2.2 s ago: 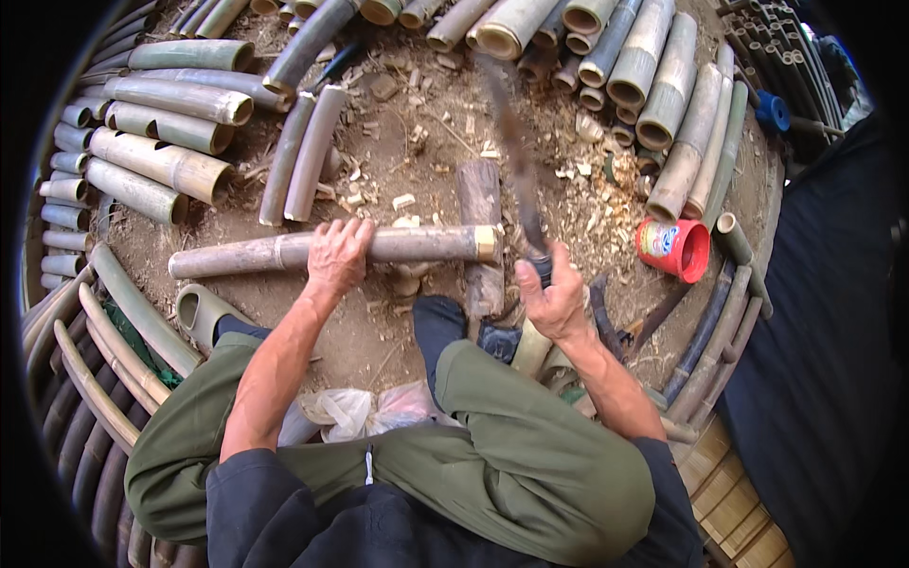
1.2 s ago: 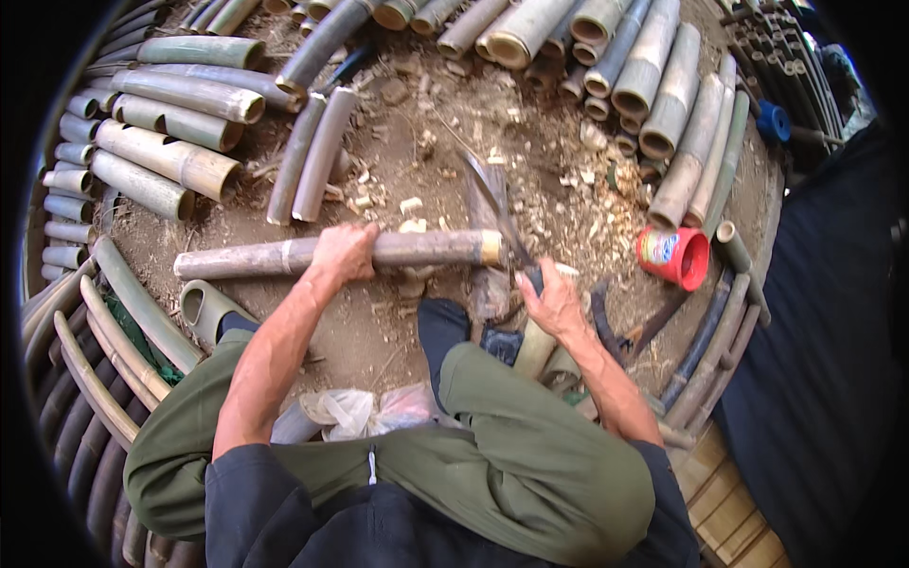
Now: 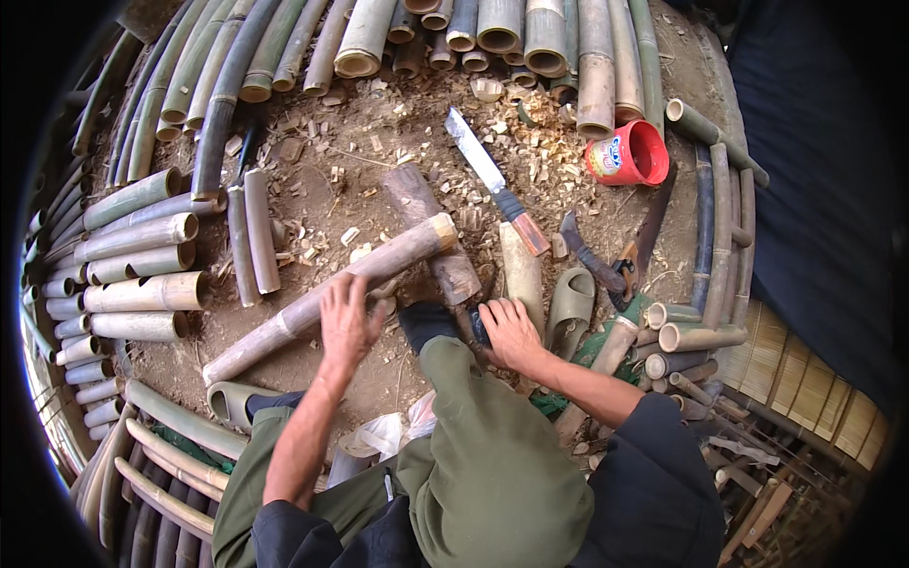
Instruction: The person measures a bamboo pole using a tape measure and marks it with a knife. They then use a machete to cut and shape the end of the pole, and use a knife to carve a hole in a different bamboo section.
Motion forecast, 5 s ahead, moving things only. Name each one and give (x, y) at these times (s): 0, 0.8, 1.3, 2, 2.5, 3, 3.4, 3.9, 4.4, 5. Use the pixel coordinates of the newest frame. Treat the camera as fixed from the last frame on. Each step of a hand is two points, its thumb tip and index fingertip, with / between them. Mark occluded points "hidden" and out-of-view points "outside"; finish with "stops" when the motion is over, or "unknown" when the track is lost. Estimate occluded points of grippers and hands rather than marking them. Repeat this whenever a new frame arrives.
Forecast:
long brown bamboo pole: (330, 298) (330, 298) (330, 298) (330, 298) (330, 298) (330, 298) (330, 298) (329, 283) (218, 302) (125, 460)
machete: (494, 182) (494, 182) (494, 182) (494, 182) (494, 182) (494, 182) (494, 182) (511, 175) (502, 187) (506, 178)
tape measure: (483, 327) (421, 321) (446, 264) (495, 218) (499, 219) (461, 290) (478, 356) (493, 371) stops
short dark wooden log: (432, 234) (432, 234) (432, 234) (432, 234) (432, 234) (432, 234) (432, 234) (432, 234) (432, 234) (396, 198)
left hand: (382, 304)/(360, 275) (413, 320)/(412, 302) (325, 318)/(326, 313) (217, 371)/(219, 368) (206, 371)/(209, 371) (211, 350)/(215, 346) (369, 337)/(368, 328) (326, 323)/(341, 314) (164, 368)/(166, 346) unknown
right hand: (488, 341)/(482, 304) (438, 351)/(414, 285) (455, 280)/(447, 238) (497, 237)/(490, 200) (495, 240)/(487, 205) (454, 317)/(455, 282) (466, 364)/(477, 335) (531, 209)/(539, 193) (507, 229)/(527, 205) (449, 203)/(441, 174)

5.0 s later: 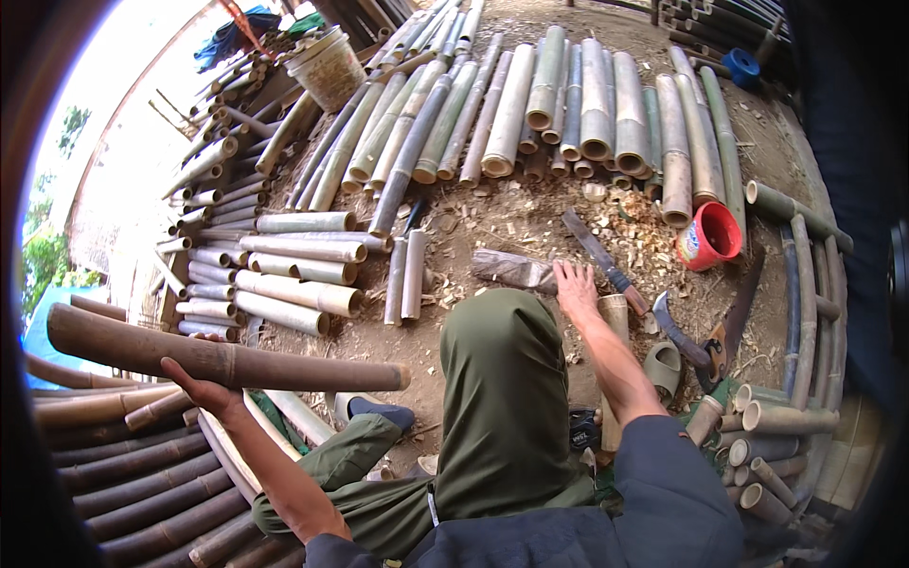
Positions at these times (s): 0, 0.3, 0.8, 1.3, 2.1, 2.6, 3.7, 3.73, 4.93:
long brown bamboo pole: (230, 365) (278, 304) (487, 259) (510, 311) (524, 313) (526, 297) (524, 298) (524, 299) (530, 289)
machete: (604, 263) (604, 263) (607, 266) (730, 271) (650, 281) (641, 283) stops
thick pale bamboo mallet: (614, 362) (614, 362) (614, 362) (614, 362) (614, 362) (614, 362) (594, 307) (595, 309) (613, 346)
left hand: (162, 363)/(191, 333) (214, 287)/(262, 261) (485, 215)/(486, 218) (523, 306)/(506, 293) (528, 362)/(514, 345) (533, 338)/(525, 328) (529, 341)/(520, 333) (530, 341)/(520, 333) (518, 311)/(522, 318)
right hand: (562, 285)/(557, 260) (581, 283)/(594, 257) (627, 293)/(633, 297) (740, 297)/(748, 297) (641, 327)/(659, 319) (597, 409)/(621, 401) (585, 424)/(607, 413) (585, 424)/(606, 414) (599, 409)/(611, 393)

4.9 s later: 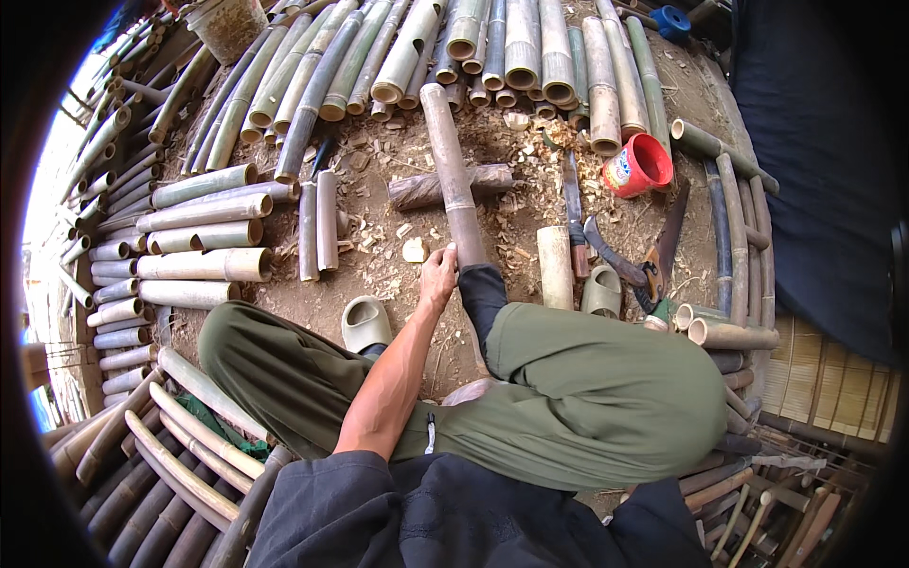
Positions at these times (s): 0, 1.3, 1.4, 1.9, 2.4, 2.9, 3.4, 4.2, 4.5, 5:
long brown bamboo pole: (462, 220) (453, 176) stops
short pinkish-gray bamboo tube: (327, 220) (327, 220) (328, 222) (311, 243) (479, 229) (457, 200) (459, 204) (436, 214) (441, 207) (447, 198)
short thin brown bamboo tube: (308, 231) (308, 231) (308, 231) (308, 231) (315, 222) (412, 204) (421, 224) (419, 247) (341, 228) (320, 240)
left hand: (450, 245)/(453, 254) (345, 268)/(317, 259) (340, 274)/(312, 265) (246, 220)/(266, 204) (345, 246)/(318, 250) (415, 244)/(428, 227) (417, 259)/(436, 234) (401, 227)/(418, 231) (363, 206)/(336, 194) (442, 165)/(447, 166)
right hand: (548, 339)/(557, 322) (583, 269)/(600, 263) (581, 268)/(597, 262) (559, 263)/(570, 241) (475, 257)/(477, 241) (468, 212)/(461, 207) (467, 213)/(453, 214) (447, 217)/(440, 217) (446, 222)/(441, 212) (446, 244)/(462, 213)

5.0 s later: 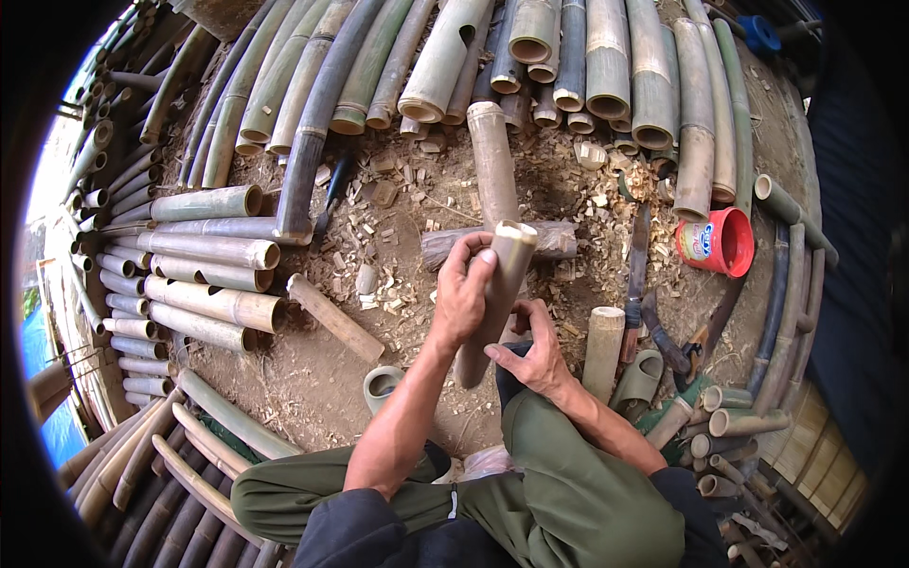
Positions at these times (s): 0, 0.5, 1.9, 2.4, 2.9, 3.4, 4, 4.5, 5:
machete: (636, 278) (636, 278) (673, 264) (590, 263) (606, 246) (402, 180) (412, 197) (436, 258) (439, 261)
thick pale bamboo mallet: (601, 358) (601, 358) (601, 358) (601, 358) (601, 358) (600, 363) (572, 345) (669, 304) (659, 232)
short pinkish-gray bamboo tube: (494, 302) (473, 293) (475, 305) (481, 314) (372, 290) stops
left hand: (492, 254)/(498, 243) (511, 285)/(492, 248) (496, 336)/(481, 298) (501, 344)/(491, 309) (580, 312)/(549, 276) (410, 238)/(398, 234) (401, 245)/(383, 246) (421, 263)/(390, 259) (414, 269)/(384, 266)
right hand: (486, 354)/(509, 303) (502, 348)/(515, 311) (654, 307)/(653, 292) (630, 271)/(631, 261) (626, 340)/(656, 281) (576, 401)/(613, 375) (572, 399)/(603, 349) (642, 362)/(652, 323) (631, 335)/(658, 251)

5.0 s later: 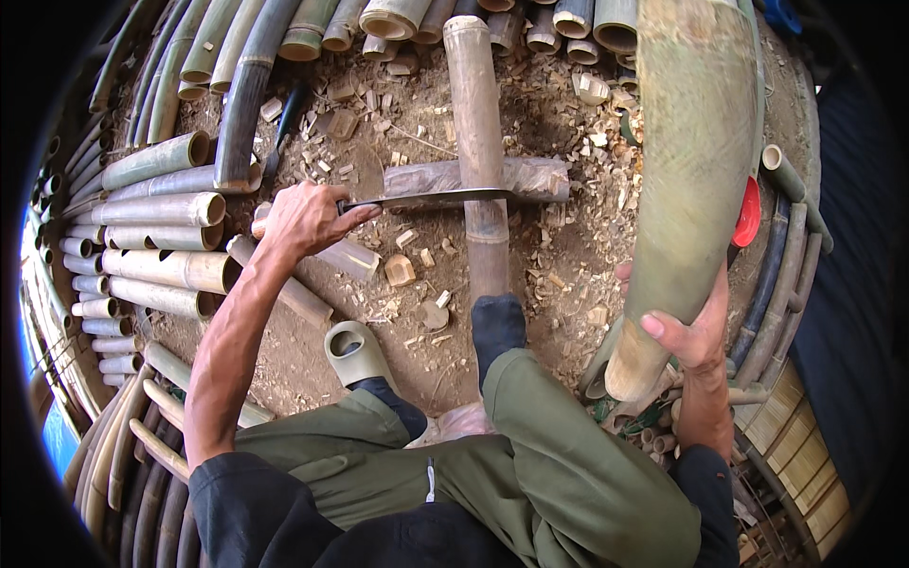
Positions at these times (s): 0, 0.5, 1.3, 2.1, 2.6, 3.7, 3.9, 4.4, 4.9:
machete: (405, 200) (412, 192) (401, 199) (413, 166) (407, 268) (404, 250) (408, 247) (405, 244) (408, 234)
thick pale bamboo mallet: (686, 192) (805, 140) (658, 103) (666, 209) (668, 192) (515, 418) (553, 277) (505, 432) (580, 247)
left hand: (374, 212)/(340, 210) (372, 208)/(349, 205) (382, 207)/(330, 217) (392, 173)/(337, 157) (359, 287)/(354, 272) (352, 259)/(344, 255) (355, 256)/(343, 253) (355, 254)/(348, 250) (360, 250)/(351, 247)
right hand: (642, 315)/(676, 212) (719, 137)/(765, 87) (640, 188)/(680, 125) (651, 282)/(653, 215) (637, 283)/(669, 202) (557, 342)/(522, 339) (594, 291)/(551, 249) (562, 356)/(528, 347) (598, 287)/(576, 239)

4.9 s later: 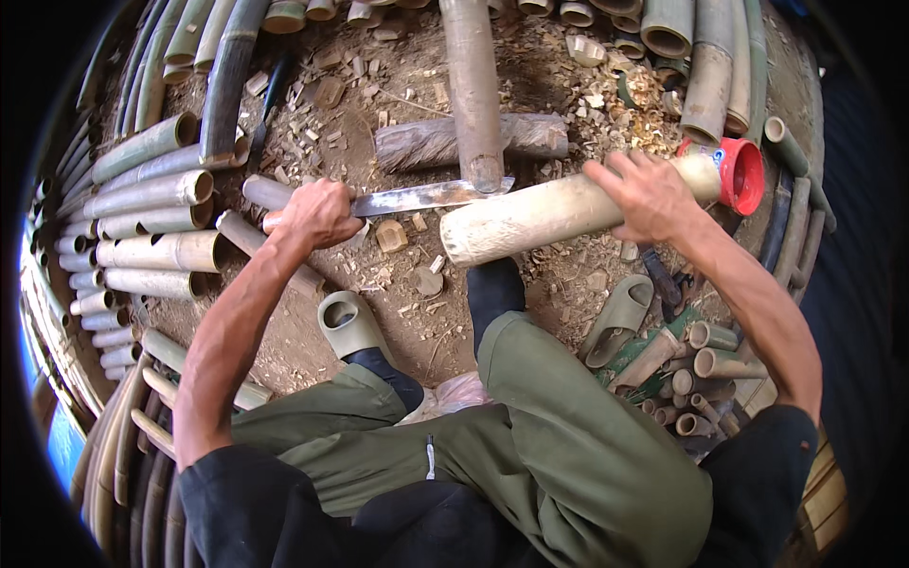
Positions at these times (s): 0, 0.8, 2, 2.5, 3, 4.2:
machete: (398, 200) (337, 93) (397, 159) (386, 170) (297, 140) (303, 160)
thick pale bamboo mallet: (575, 207) (554, 299) (661, 107) (492, 148) (543, 283) (543, 283)
curved carving knife: (660, 277) (660, 277) (660, 277) (660, 277) (660, 277) (771, 206)
left hand: (349, 218)/(340, 216) (328, 138)/(317, 161) (364, 171)/(326, 179) (367, 184)/(328, 188) (290, 193)/(266, 189) (491, 313)/(492, 285)
right hand: (595, 249)/(571, 198) (608, 362)/(611, 293) (574, 177)/(622, 101) (545, 213)/(561, 126) (596, 284)/(620, 258) (756, 219)/(749, 198)

